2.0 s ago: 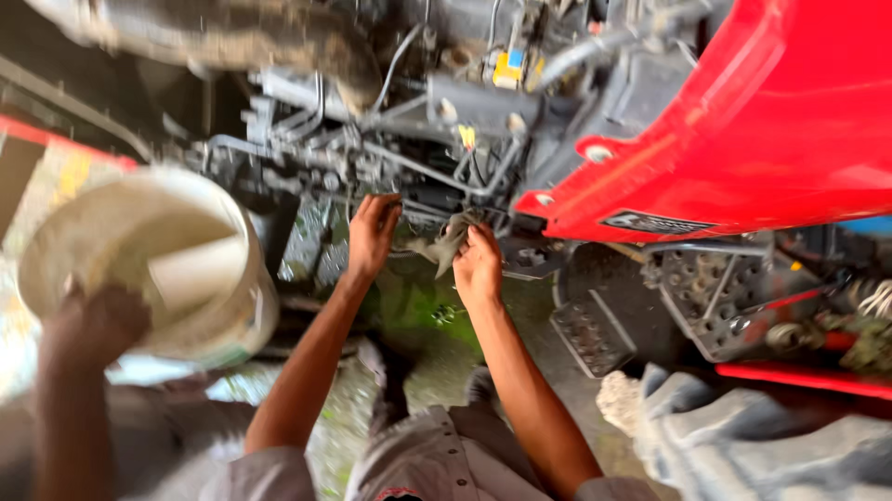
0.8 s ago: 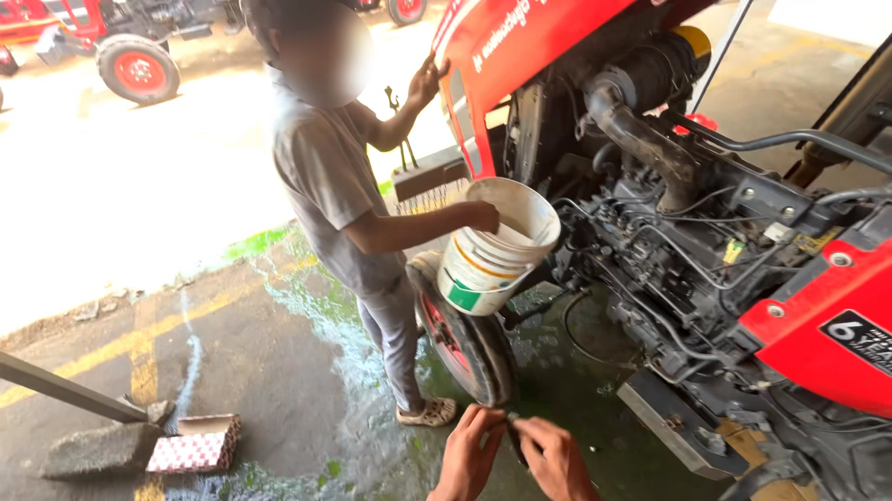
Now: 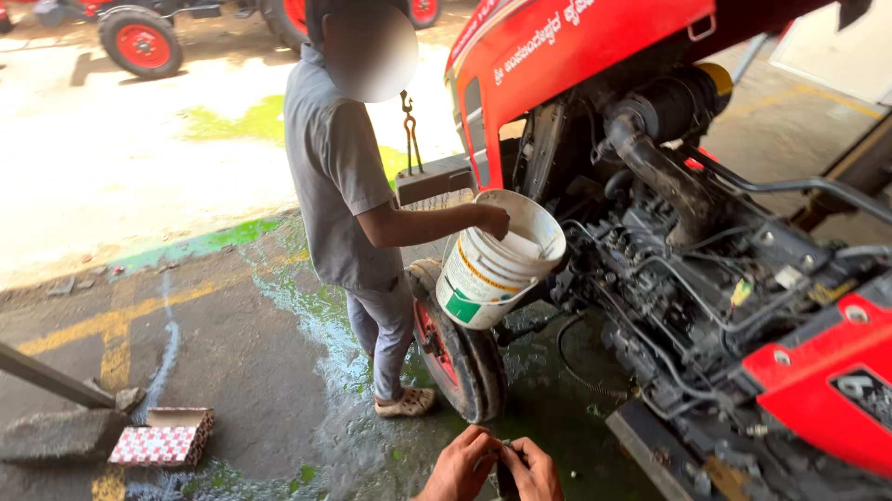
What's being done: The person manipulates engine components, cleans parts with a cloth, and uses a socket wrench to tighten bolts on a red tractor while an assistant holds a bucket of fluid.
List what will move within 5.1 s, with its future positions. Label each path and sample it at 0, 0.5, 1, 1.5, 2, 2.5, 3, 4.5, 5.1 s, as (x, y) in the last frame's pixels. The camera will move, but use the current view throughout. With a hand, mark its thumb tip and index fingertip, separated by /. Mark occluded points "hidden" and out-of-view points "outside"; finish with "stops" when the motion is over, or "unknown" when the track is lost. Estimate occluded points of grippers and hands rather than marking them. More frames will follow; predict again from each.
grey cloth rag: (505, 473) (545, 409) (543, 376) (541, 346) (572, 327) (571, 317) (566, 326) (589, 371) (577, 328)
left hand: (492, 463)/(494, 450) (542, 386)/(541, 377) (529, 312)/(534, 300) (545, 288)/(548, 282) (576, 291)/(578, 283) (582, 292)/(587, 286) (578, 300)/(587, 288) (550, 308)/(557, 313) (559, 309)/(574, 298)
right hand: (506, 448)/(504, 457) (543, 388)/(537, 391) (537, 328)/(536, 329) (562, 323)/(559, 324) (598, 318)/(597, 315) (593, 314)/(596, 313) (584, 317)/(582, 316) (605, 361)/(599, 358) (586, 346)/(587, 336)

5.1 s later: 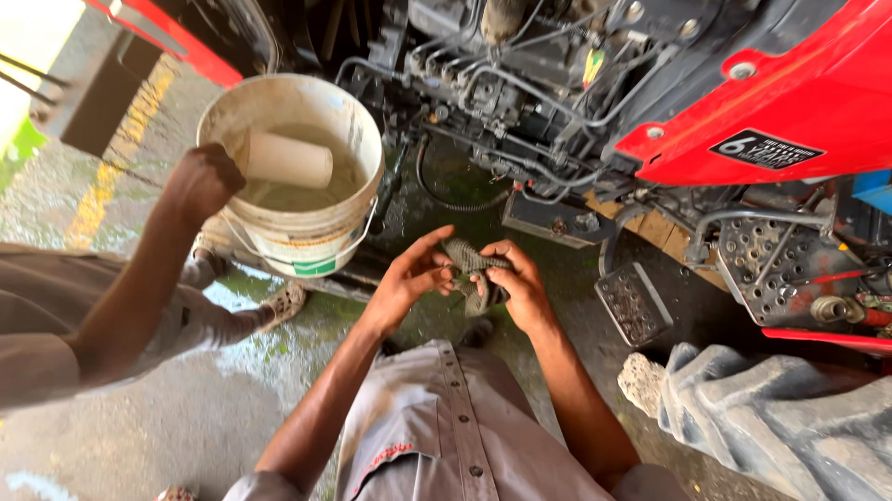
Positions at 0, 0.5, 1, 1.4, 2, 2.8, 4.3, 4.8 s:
grey cloth rag: (474, 267) (472, 292) (480, 281) (457, 294) (501, 274) (496, 151) (488, 163) (484, 161)
left hand: (445, 275)/(448, 234) (462, 280)/(476, 264) (446, 269)/(450, 254) (454, 271)/(451, 257) (445, 220)/(446, 202) (530, 48)/(539, 31) (532, 58)/(535, 43) (527, 61)/(532, 43)
right hand: (494, 271)/(486, 257) (485, 275)/(475, 260) (485, 268)/(481, 254) (467, 266)/(468, 259) (507, 234)/(505, 228) (513, 106)/(511, 106) (526, 89)/(519, 91) (521, 97)/(521, 93)

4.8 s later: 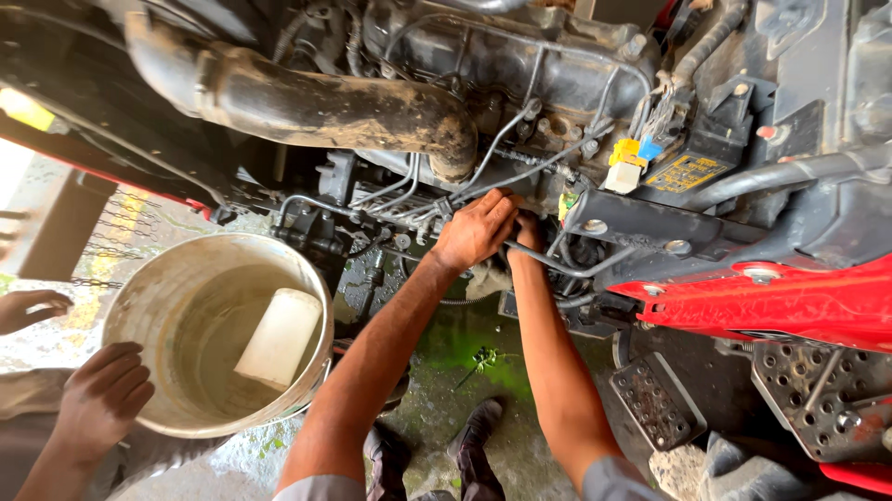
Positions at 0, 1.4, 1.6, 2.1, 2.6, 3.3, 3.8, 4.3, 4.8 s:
grey cloth rag: (488, 280) (429, 484) outside (421, 496) outside (420, 493) (426, 491) outside outside
small metal bolt: hidden outside outside (409, 491) outside (398, 493) outside outside outside
left hand: (512, 221)/(515, 203) outside/(403, 496) outside outside outside outside outside outside outside
right hand: (520, 206)/(520, 198) (442, 484)/(450, 472) outside/(434, 490) (435, 479)/(427, 467) (423, 479)/(417, 463) (429, 472)/(424, 456) (423, 475)/(419, 462) outside/(443, 490) outside

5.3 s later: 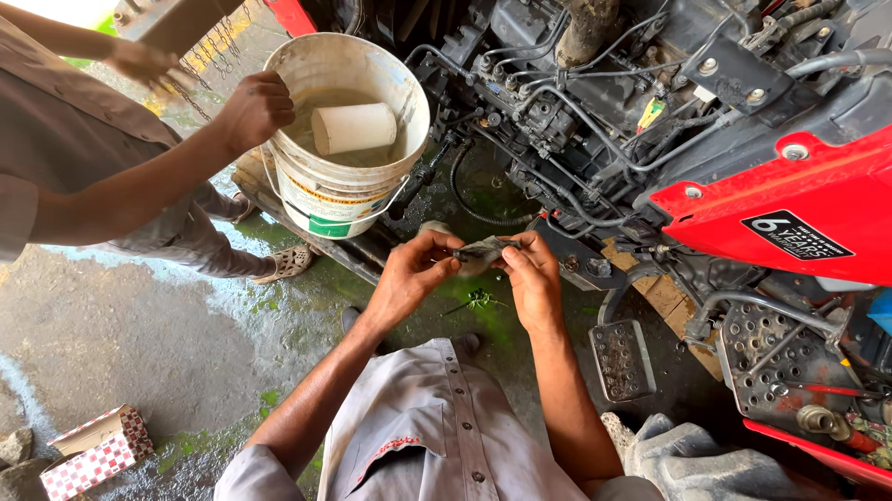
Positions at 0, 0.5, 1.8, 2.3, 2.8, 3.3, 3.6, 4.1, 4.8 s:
grey cloth rag: (477, 255) (472, 251) (477, 273) (458, 277) (470, 266) (465, 283) (471, 270) (467, 265) (464, 258)
small metal bolt: (460, 255) (451, 250) (466, 258) (464, 246) (472, 256) (473, 253) (479, 254) (477, 249) (473, 243)
left hand: (454, 263)/(459, 248) (447, 257)/(453, 243) (458, 264)/(467, 244) (459, 256)/(461, 243) (466, 266)/(470, 251) (467, 262)/(471, 246) (470, 262)/(473, 246) (474, 269)/(483, 256) (463, 234)/(468, 248)
right hand: (509, 250)/(505, 243) (487, 262)/(489, 228) (497, 267)/(496, 261) (485, 263)/(480, 252) (487, 253)/(482, 253) (488, 252)/(480, 250) (492, 253)/(484, 249) (497, 245)/(492, 246) (483, 251)/(485, 243)

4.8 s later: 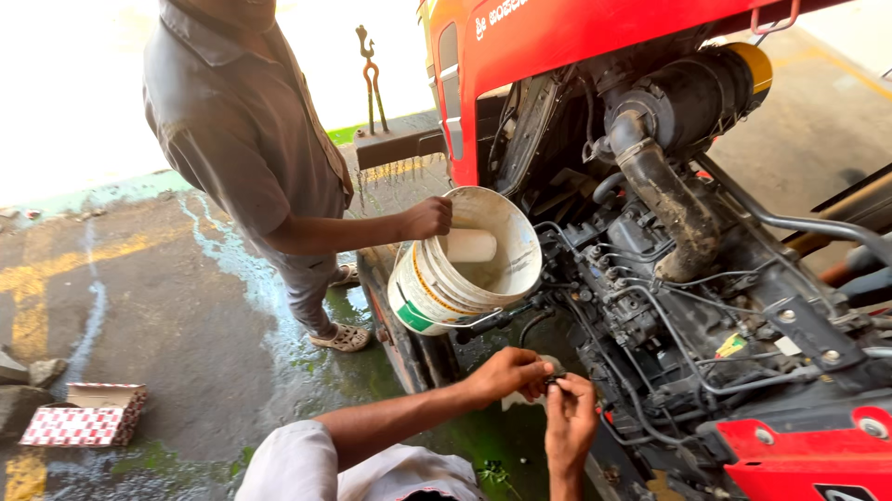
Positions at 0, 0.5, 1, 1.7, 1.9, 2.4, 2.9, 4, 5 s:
grey cloth rag: (537, 388) (535, 398) (488, 405) (478, 364) (475, 365) (491, 370) (487, 379) (485, 371) (504, 370)
small metal bolt: (552, 379) (544, 380) hidden hidden hidden hidden (497, 351) (501, 346) hidden
left hand: (548, 365)/(545, 381) (533, 384)/(533, 379) (507, 389)/(518, 374) (474, 334)/(476, 303) (471, 335)/(478, 315) (459, 332)/(469, 307) (492, 363)/(498, 342) (497, 354)/(503, 343) (502, 368)/(507, 353)
right hand: (557, 391)/(562, 384) (551, 384)/(550, 380) (535, 367)/(533, 362) (517, 351)/(518, 348) (512, 350)/(514, 346) (519, 354)/(521, 350) (516, 356)/(516, 351) (517, 350)/(518, 346) (520, 359)/(518, 355)

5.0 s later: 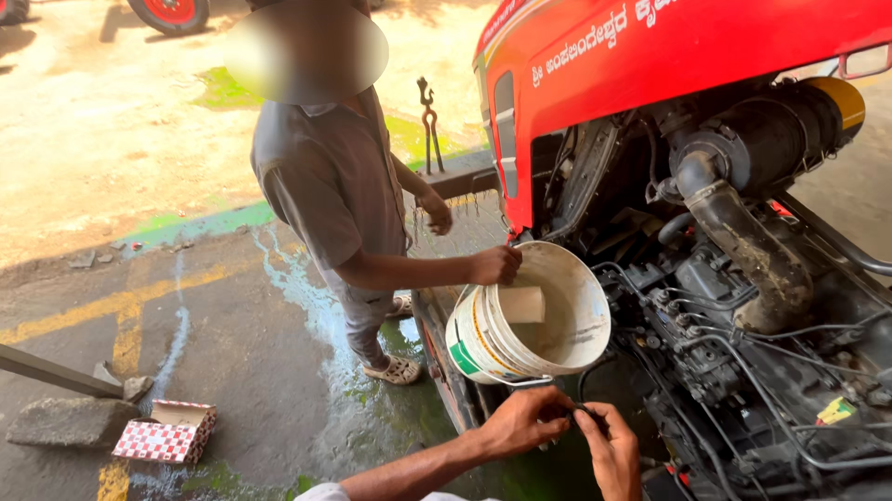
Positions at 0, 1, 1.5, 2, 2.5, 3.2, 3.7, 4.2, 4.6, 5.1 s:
grey cloth rag: (564, 424) (534, 421) (522, 419) (558, 423) (544, 429) (556, 436) (544, 444) (567, 446) (567, 447) (618, 435)
small metal bolt: hidden hidden hidden (491, 310) (565, 403) (575, 415) (576, 413) (591, 416) (603, 422) (626, 446)
left hand: (565, 425)/(569, 408) (506, 368)/(516, 339) (463, 293)/(470, 252) (484, 312)/(495, 299) (555, 406)/(560, 394) (566, 420)/(569, 408) (568, 419)/(569, 408) (579, 432)/(581, 417) (593, 419)/(595, 425) (616, 442)/(626, 440)
right hand: (582, 414)/(580, 408) (565, 402)/(558, 398) (573, 397)/(565, 390) (596, 418)/(590, 413) (583, 416)/(574, 405) (590, 414)/(583, 410) (585, 419)/(581, 413) (598, 420)/(593, 419) (613, 430)/(615, 423) (643, 437)/(642, 431)

